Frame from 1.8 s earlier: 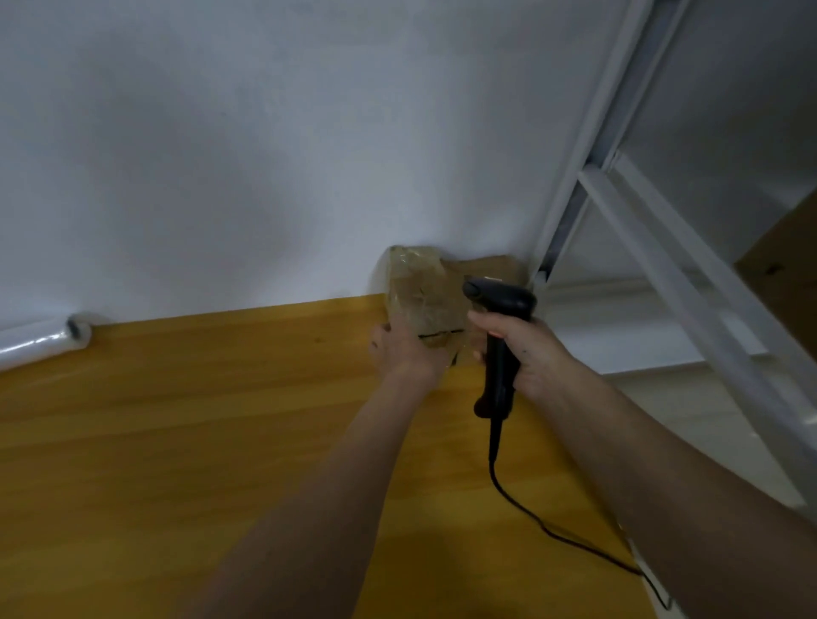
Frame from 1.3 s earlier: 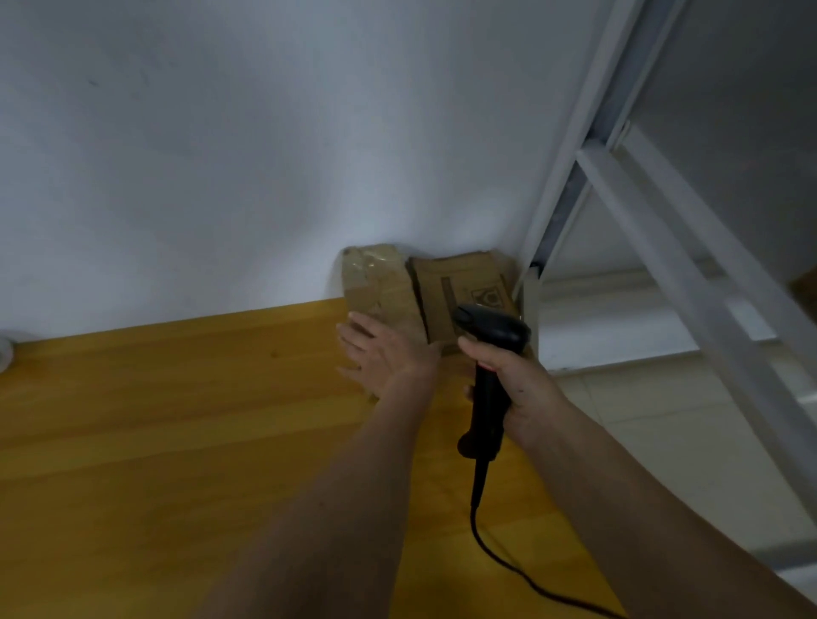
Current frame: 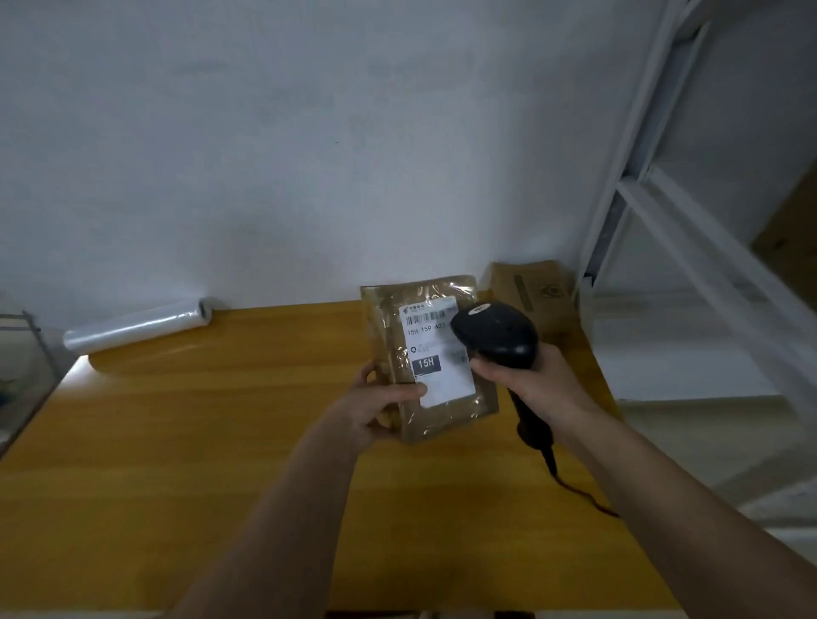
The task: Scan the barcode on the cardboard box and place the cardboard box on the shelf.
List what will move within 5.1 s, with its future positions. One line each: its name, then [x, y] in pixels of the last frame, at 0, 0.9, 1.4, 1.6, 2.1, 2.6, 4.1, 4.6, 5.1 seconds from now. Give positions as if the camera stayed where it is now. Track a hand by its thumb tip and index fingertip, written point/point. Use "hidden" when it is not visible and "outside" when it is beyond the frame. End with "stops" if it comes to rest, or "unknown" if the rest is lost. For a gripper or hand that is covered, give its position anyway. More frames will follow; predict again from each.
black corded barcode scanner: [513, 361] [595, 515] outside outside hidden hidden hidden hidden hidden
tape-wrapped cardboard box with 15H label: [429, 357] [434, 361] [672, 601] outside outside hidden hidden hidden hidden
left hand: [428, 400]/[394, 363] [448, 433]/[394, 345] outside/[605, 517] outside/[772, 556] outside unknown
right hand: [467, 362]/[473, 344] [515, 494]/[540, 540] outside outside unknown

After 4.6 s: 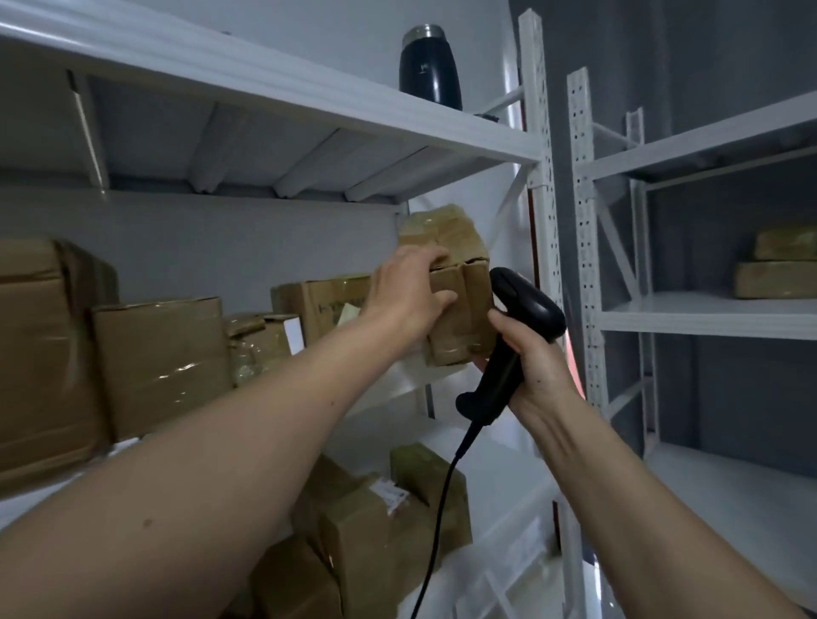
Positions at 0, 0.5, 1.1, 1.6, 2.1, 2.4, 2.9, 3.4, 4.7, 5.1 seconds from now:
black corded barcode scanner: [512, 342] [457, 338] [426, 401] outside hidden hidden hidden hidden outside hidden
tape-wrapped cardboard box with 15H label: [449, 286] [410, 303] [406, 308] hidden hidden hidden hidden hidden hidden hidden
left hand: [456, 290]/[444, 243] [416, 263]/[390, 248] [355, 327]/[353, 312] outside unknown
right hand: [485, 320]/[488, 308] [433, 319]/[429, 316] [393, 394]/[401, 377] outside unknown

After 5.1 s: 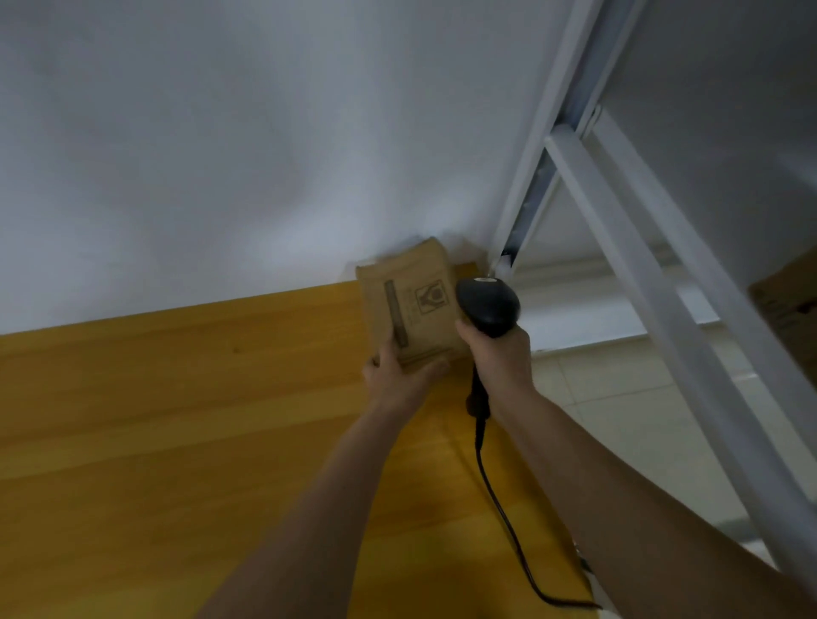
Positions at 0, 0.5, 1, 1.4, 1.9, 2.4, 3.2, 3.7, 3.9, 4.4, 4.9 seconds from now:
black corded barcode scanner: [485, 334] [415, 384] [432, 396] [444, 423] [448, 455] [471, 507] outside hidden hidden hidden hidden
printed cardboard box with white label: [411, 306] [365, 343] [352, 358] [382, 392] [309, 350] [252, 318] outside hidden hidden hidden hidden
left hand: [445, 355]/[388, 326] [346, 382]/[335, 395] [404, 380]/[315, 376] [389, 441]/[366, 428] [327, 433]/[311, 375] [296, 418]/[265, 338] outside unknown
right hand: [453, 320]/[465, 315] [382, 387]/[389, 382] [391, 374]/[405, 372] [399, 411]/[408, 396] [382, 439]/[387, 436] [404, 497]/[413, 510] outside unknown

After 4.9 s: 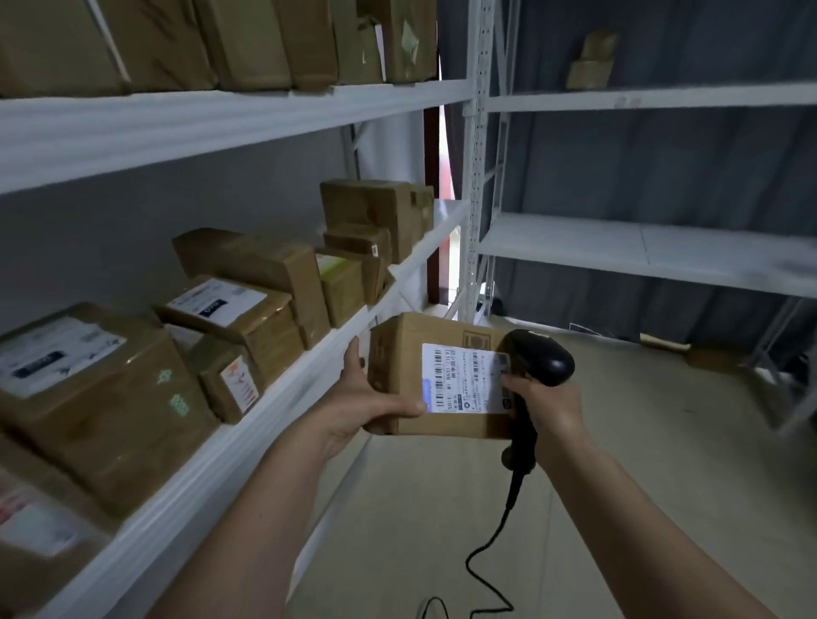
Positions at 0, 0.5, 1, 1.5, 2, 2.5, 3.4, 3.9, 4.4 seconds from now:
black corded barcode scanner: [531, 387] [505, 314] [526, 234] [507, 191] [485, 186] [467, 191] [433, 217] [334, 376] outside
printed cardboard box with white label: [443, 376] [444, 281] [485, 185] [474, 167] [446, 175] [432, 192] [458, 164] hidden hidden
left hand: [429, 412]/[363, 337] [434, 280]/[377, 259] [474, 168]/[443, 165] [477, 142]/[446, 139] [434, 155]/[415, 146] [418, 174]/[395, 173] [407, 214]/[417, 204] [242, 492]/[243, 473] unknown
right hand: [502, 378]/[513, 371] [486, 308]/[493, 301] [509, 229]/[517, 223] [494, 186]/[497, 183] [471, 183]/[473, 181] [455, 186]/[455, 185] [421, 221]/[414, 214] [317, 402]/[305, 404] outside

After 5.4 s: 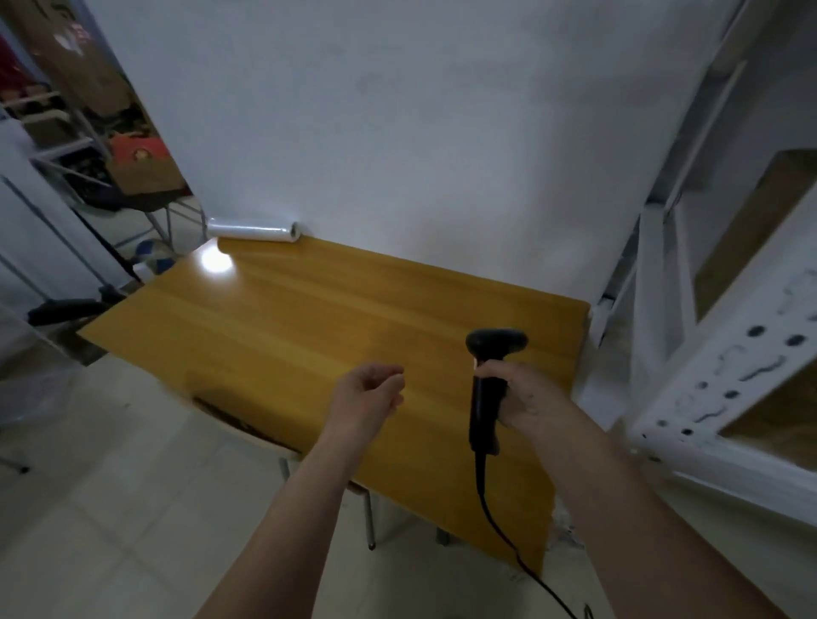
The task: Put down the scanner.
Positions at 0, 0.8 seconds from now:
left hand: [399, 374]/[402, 370] [448, 348]/[449, 351]
right hand: [466, 375]/[474, 370] [478, 385]/[490, 386]

